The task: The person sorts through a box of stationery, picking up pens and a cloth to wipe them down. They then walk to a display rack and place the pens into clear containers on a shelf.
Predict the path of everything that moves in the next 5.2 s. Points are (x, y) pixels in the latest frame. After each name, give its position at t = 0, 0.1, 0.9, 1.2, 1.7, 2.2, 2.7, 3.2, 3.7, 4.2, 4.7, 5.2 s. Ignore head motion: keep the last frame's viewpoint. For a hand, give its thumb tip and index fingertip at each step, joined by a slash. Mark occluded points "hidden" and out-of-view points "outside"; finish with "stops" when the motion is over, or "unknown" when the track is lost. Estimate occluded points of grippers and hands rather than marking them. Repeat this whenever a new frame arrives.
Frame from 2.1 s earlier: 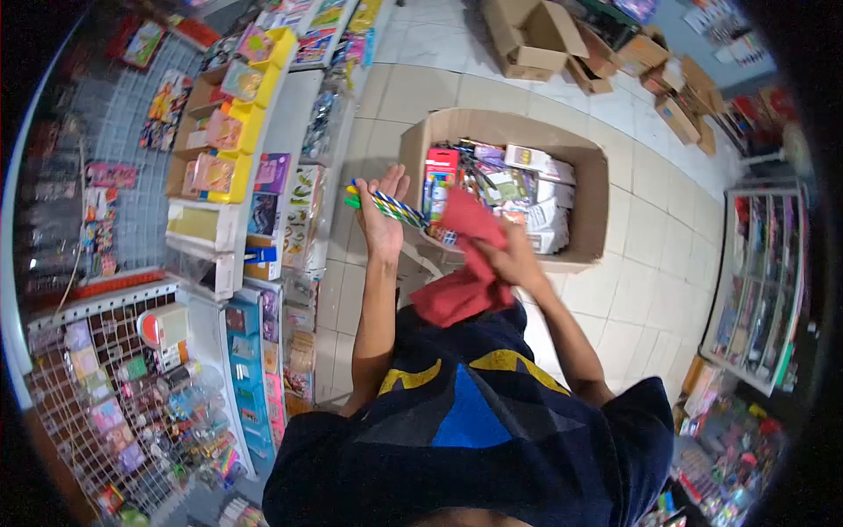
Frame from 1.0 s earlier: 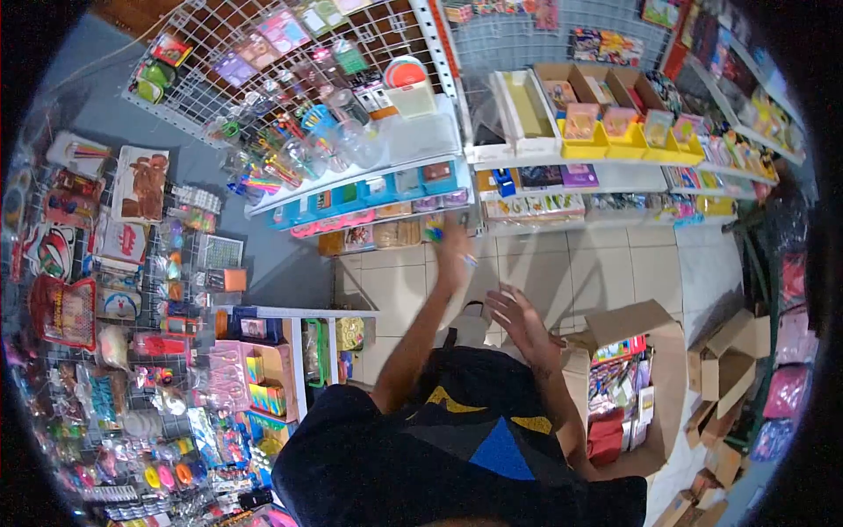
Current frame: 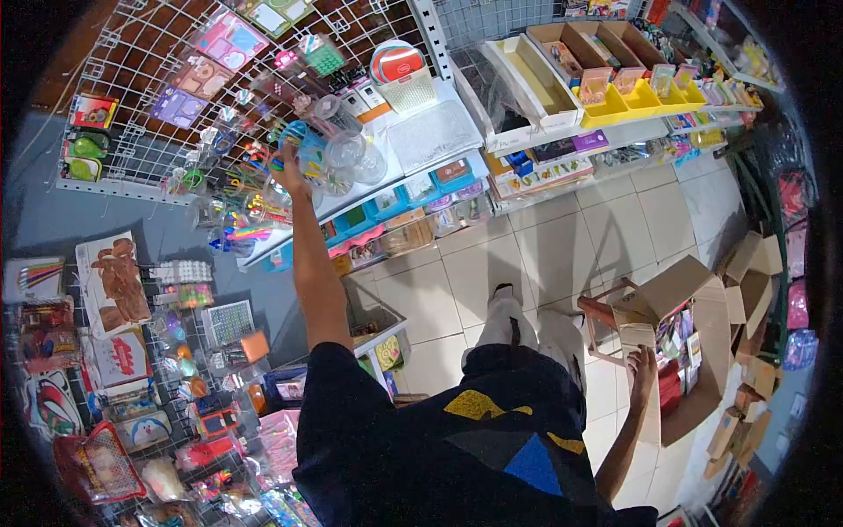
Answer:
left hand: (286, 143)/(285, 153) (286, 143)/(282, 152) (283, 143)/(268, 148) (412, 192)/(394, 182) (665, 303)/(668, 288) (666, 331)/(677, 324) (663, 329)/(674, 322) (664, 330)/(674, 323) (665, 330)/(676, 322) (677, 328)/(687, 315) (667, 329)/(669, 318) (664, 330)/(664, 318)
right hand: (645, 348)/(640, 346) (642, 344)/(637, 342) (632, 348)/(631, 342) (623, 359)/(620, 355) (684, 377)/(682, 376) (663, 347)/(663, 354) (676, 351)/(677, 350) (667, 334)/(662, 340) (662, 319)/(657, 327) (680, 345)/(675, 344) (660, 324)/(661, 327) (653, 326)/(651, 332)

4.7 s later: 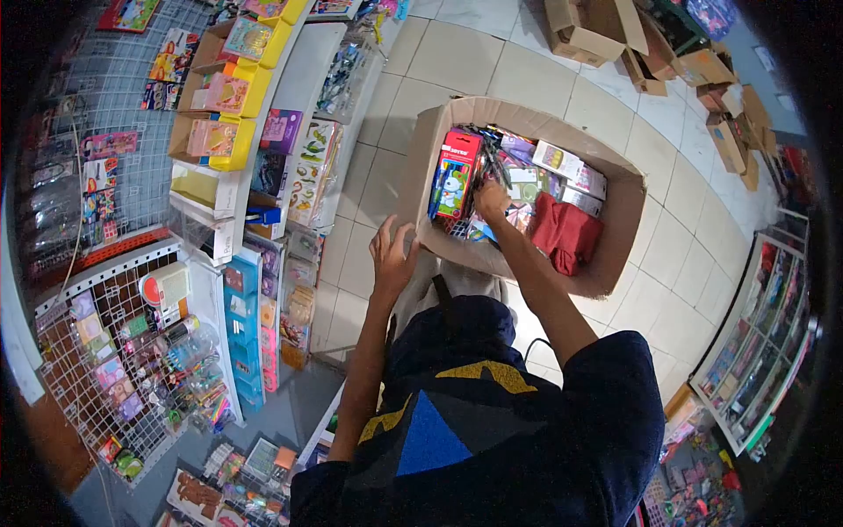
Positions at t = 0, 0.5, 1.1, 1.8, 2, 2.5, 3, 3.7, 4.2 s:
dark pens with white caps: (493, 167) (494, 171) (491, 183) (275, 310) (259, 351) (174, 417) hidden hidden hidden
left hand: (418, 242)/(410, 228) (413, 248)/(405, 235) (420, 244)/(414, 231) (265, 316)/(270, 300) (255, 356)/(252, 344) (176, 415)/(175, 414) (186, 408)/(188, 414) (340, 304)/(336, 289) (433, 256)/(440, 242)
right hand: (475, 192)/(485, 188) (477, 195)/(485, 200) (478, 196)/(482, 202) (294, 322)/(301, 323) (277, 361)/(276, 353) (338, 331)/(335, 319) (434, 322)/(437, 317) (425, 333)/(430, 329) (495, 201)/(501, 197)

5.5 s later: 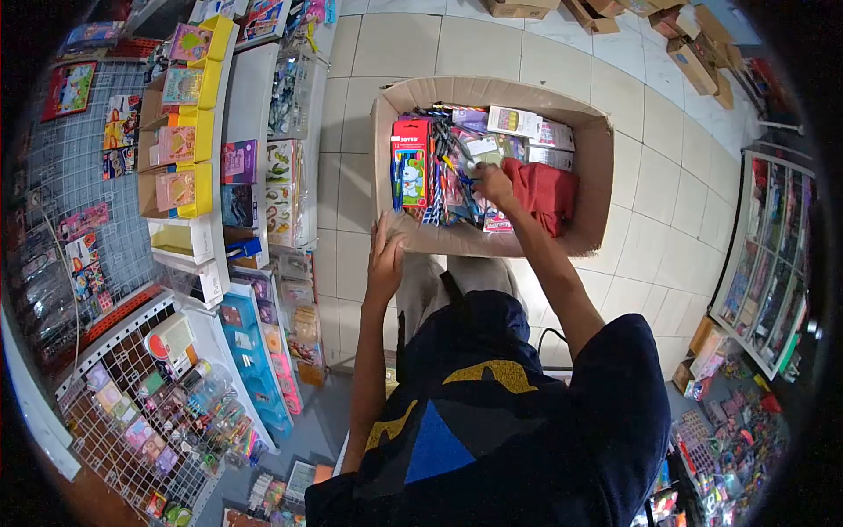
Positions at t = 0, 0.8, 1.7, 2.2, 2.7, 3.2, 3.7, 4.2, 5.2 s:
dark pen with white cap: (464, 154) (447, 136) (392, 222) (232, 381) (208, 459) (210, 449) hidden hidden hidden
left hand: (402, 244)/(404, 236) (401, 241)/(405, 234) (393, 225)/(390, 212) (235, 374)/(231, 370) (206, 454)/(208, 457) (211, 443)/(212, 451) (280, 365)/(272, 363) (395, 272)/(396, 257) (417, 247)/(423, 233)
right hand: (471, 184)/(476, 168) (447, 149)/(461, 143) (401, 235)/(392, 227) (390, 263)/(379, 248) (356, 352)/(343, 346) (417, 344)/(411, 335) (408, 352)/(408, 339) (474, 203)/(477, 202) (460, 185)/(462, 186)

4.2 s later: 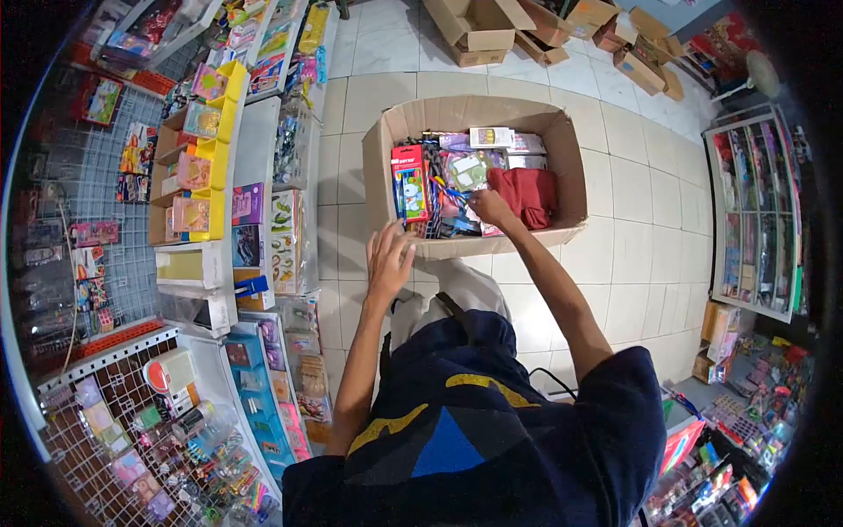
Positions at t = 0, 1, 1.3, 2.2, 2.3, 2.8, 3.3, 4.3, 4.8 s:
bunch of blue and red striped pens: (452, 192) (443, 187) (455, 174) (476, 186) (475, 197) (446, 217) (434, 221) (461, 234) (458, 224)
left hand: (412, 248)/(412, 234) (427, 232)/(431, 222) (432, 219)/(430, 207) (445, 196)/(451, 185) (451, 197)/(460, 187) (424, 200)/(441, 196) (420, 203)/(433, 196) (443, 240)/(473, 233) (445, 229)/(459, 214)
right hand: (470, 202)/(472, 202) (455, 196)/(457, 198) (452, 176)/(457, 185) (474, 177)/(472, 186) (471, 191)/(469, 197) (442, 209)/(445, 216) (433, 220)/(431, 221) (457, 234)/(448, 236) (459, 213)/(449, 215)

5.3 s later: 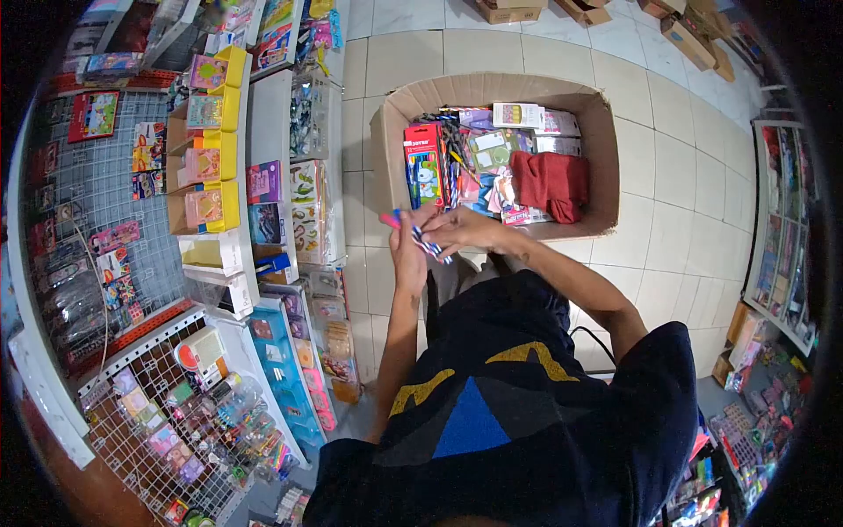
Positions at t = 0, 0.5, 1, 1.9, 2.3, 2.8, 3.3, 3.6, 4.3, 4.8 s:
red cloth: (551, 183) (551, 183) (551, 183) (551, 183) (545, 184) (545, 183) (482, 139) (436, 166) (472, 199) (479, 146)
bunch of blue and red striped pens: (416, 236) (378, 270) (398, 280) (438, 225) (418, 223) (421, 197) (426, 118) (386, 137) (419, 154) (437, 114)
left hand: (403, 216)/(417, 212) (355, 259)/(362, 256) (375, 267)/(385, 264) (418, 206)/(431, 202) (392, 201)/(406, 201) (394, 170)/(412, 167) (445, 140)/(438, 110) (404, 139)/(414, 120) (405, 133)/(430, 129) (466, 143)/(461, 115)
right hand: (430, 239)/(424, 241) (443, 154)/(447, 155) (446, 156)/(451, 158) (461, 193)/(465, 187) (551, 183)/(564, 165) (562, 181)/(574, 168) (489, 141)/(494, 119) (427, 162)/(429, 118) (495, 210)/(491, 151) (480, 176)/(494, 118)

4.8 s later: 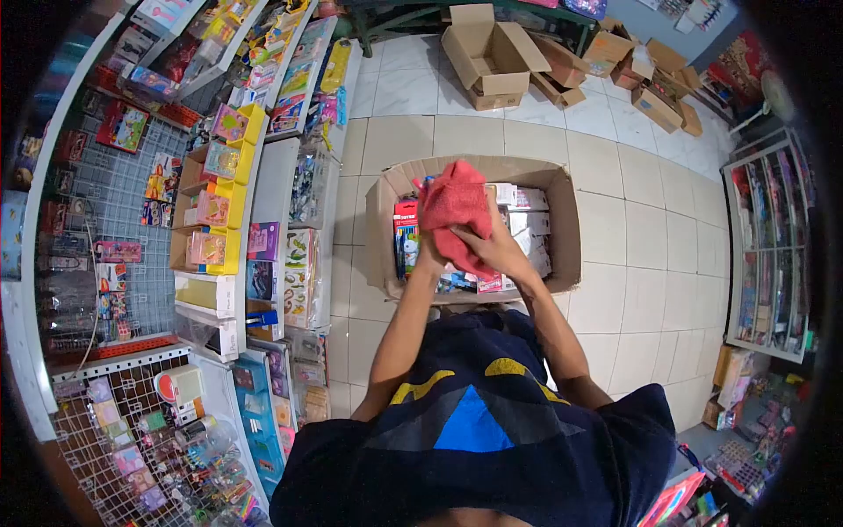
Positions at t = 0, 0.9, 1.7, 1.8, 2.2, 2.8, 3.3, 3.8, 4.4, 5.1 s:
red cloth: (456, 213) (487, 251) (421, 257) (429, 251) (509, 220) (506, 243) stops
bunch of blue and red striped pens: (424, 186) (377, 212) (422, 309) (421, 312) (398, 279) (319, 342) (242, 481) (197, 484) hidden hidden
left hand: (445, 208)/(442, 187) (372, 196)/(393, 210) (418, 253)/(433, 260) (419, 255)/(434, 278) (375, 256)/(403, 282) (293, 330)/(313, 331) (235, 480)/(247, 481) (191, 476)/(198, 478) (202, 483)/(200, 485) (345, 342)/(334, 326)
right hand: (454, 231)/(466, 187) (479, 249)/(482, 229) (440, 268)/(441, 231) (440, 259)/(446, 222) (507, 225)/(529, 203) (343, 350)/(351, 341) (318, 438)/(314, 430) (382, 368)/(385, 366) (385, 390)/(386, 376) (443, 322)/(445, 320)

